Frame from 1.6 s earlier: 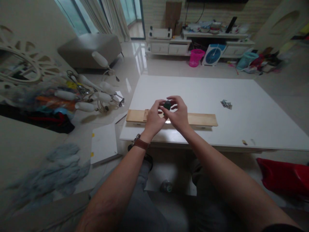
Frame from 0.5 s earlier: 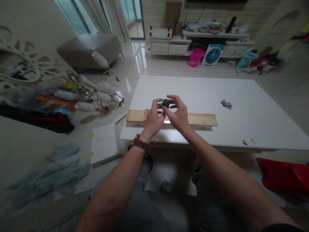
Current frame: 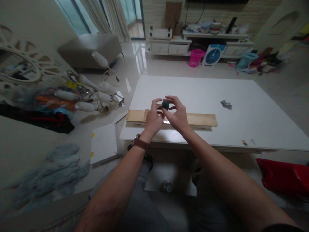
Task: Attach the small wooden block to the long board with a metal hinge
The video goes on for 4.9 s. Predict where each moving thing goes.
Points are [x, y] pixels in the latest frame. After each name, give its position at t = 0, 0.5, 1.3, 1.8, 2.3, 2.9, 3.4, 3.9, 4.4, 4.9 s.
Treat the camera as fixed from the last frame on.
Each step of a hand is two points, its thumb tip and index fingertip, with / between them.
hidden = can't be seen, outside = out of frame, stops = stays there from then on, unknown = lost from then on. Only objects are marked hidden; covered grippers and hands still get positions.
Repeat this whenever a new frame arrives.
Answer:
green-handled screwdriver: [165, 105] [165, 105] [166, 105] [170, 104] [192, 105] [196, 116] [194, 118] [190, 117] [185, 116] [182, 115]
small metal screw: hidden hidden hidden hidden hidden [192, 131] [193, 132] [185, 133] [174, 136] [169, 133]
left hand: [165, 112]/[163, 101] [166, 113]/[164, 102] [164, 111]/[163, 102] [162, 116]/[159, 105] [159, 124]/[160, 122] [161, 137]/[161, 133] [161, 138]/[161, 134] [161, 138]/[162, 133] [164, 138]/[166, 131] [170, 137]/[172, 134]
right hand: [164, 110]/[164, 98] [163, 109]/[165, 100] [164, 110]/[164, 102] [167, 107]/[168, 99] [187, 103]/[192, 99] [193, 118]/[195, 114] [192, 121]/[192, 118] [188, 119]/[188, 116] [182, 116]/[185, 112] [179, 114]/[182, 109]

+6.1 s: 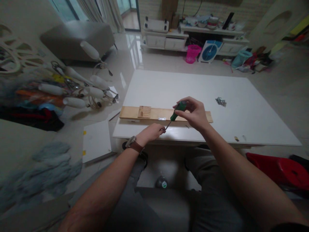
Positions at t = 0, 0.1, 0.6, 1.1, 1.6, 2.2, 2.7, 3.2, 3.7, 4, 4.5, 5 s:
green-handled screwdriver: [177, 111] [178, 111] [181, 108] [182, 106] [186, 102] [185, 104] [184, 103] [184, 104] stops
small wooden block: [144, 112] [144, 112] [144, 112] [144, 112] [144, 112] [144, 112] [144, 112] [144, 112] [145, 111] [147, 114] [152, 117] [154, 126]
small metal screw: [164, 131] [164, 129] [163, 127] [164, 126] [166, 122] [170, 122] [168, 121] [169, 121] stops
left hand: [164, 131]/[164, 134] [164, 130]/[164, 133] [164, 128]/[164, 132] [165, 127]/[165, 131] [166, 124]/[167, 128] [162, 125]/[159, 123] [162, 124]/[159, 123] [158, 123]/[156, 121] [146, 122]/[150, 114] [145, 121]/[150, 116] [148, 114]/[149, 113] [153, 127]/[154, 125]
right hand: [174, 112]/[178, 105] [175, 110]/[179, 104] [178, 106]/[184, 100] [179, 105]/[186, 99] [185, 98]/[190, 90] [181, 102]/[186, 94] [180, 102]/[186, 94] [179, 103]/[185, 95] [180, 103]/[185, 95] [180, 103]/[186, 96] [180, 103]/[185, 95] [178, 104]/[183, 97]

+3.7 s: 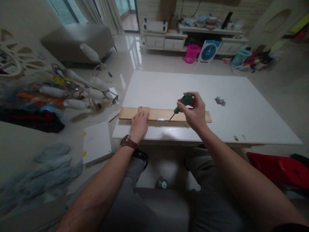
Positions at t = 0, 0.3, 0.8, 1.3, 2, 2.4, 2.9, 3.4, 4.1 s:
small wooden block: [144, 111] [146, 115] [151, 117] [153, 126] [162, 134] [160, 131] [160, 130] [160, 130] [161, 128]
left hand: [145, 123]/[149, 114] [144, 122]/[149, 116] [147, 115]/[148, 113] [152, 128]/[153, 126] [162, 133]/[157, 123] [161, 131]/[157, 123] [160, 130]/[159, 123] [161, 130]/[159, 122] [160, 128]/[159, 123]

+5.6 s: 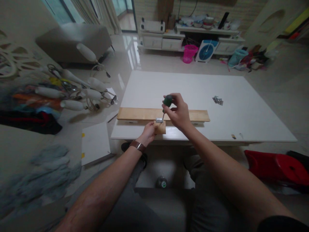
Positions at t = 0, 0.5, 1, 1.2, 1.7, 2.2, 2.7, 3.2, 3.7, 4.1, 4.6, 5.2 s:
right hand: [163, 106]/[165, 96] [165, 103]/[166, 92] [167, 102]/[169, 85] [165, 102]/[167, 87] [165, 103]/[166, 89] [165, 102]/[165, 92] [166, 103]/[164, 94] [167, 103]/[163, 92] [167, 103]/[162, 93] [167, 103]/[161, 92] [167, 102]/[162, 92] [165, 103]/[164, 94]

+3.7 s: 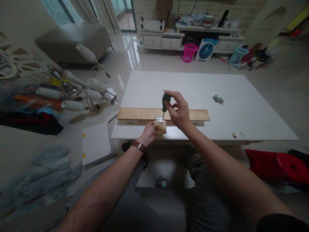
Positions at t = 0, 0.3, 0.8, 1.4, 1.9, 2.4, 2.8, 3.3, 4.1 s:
right hand: [167, 102]/[162, 92] [167, 102]/[161, 91] [167, 102]/[162, 91] [165, 102]/[164, 94] [166, 102]/[163, 93] [165, 104]/[161, 94] [165, 104]/[161, 93] [164, 104]/[160, 94] [164, 105]/[158, 97]

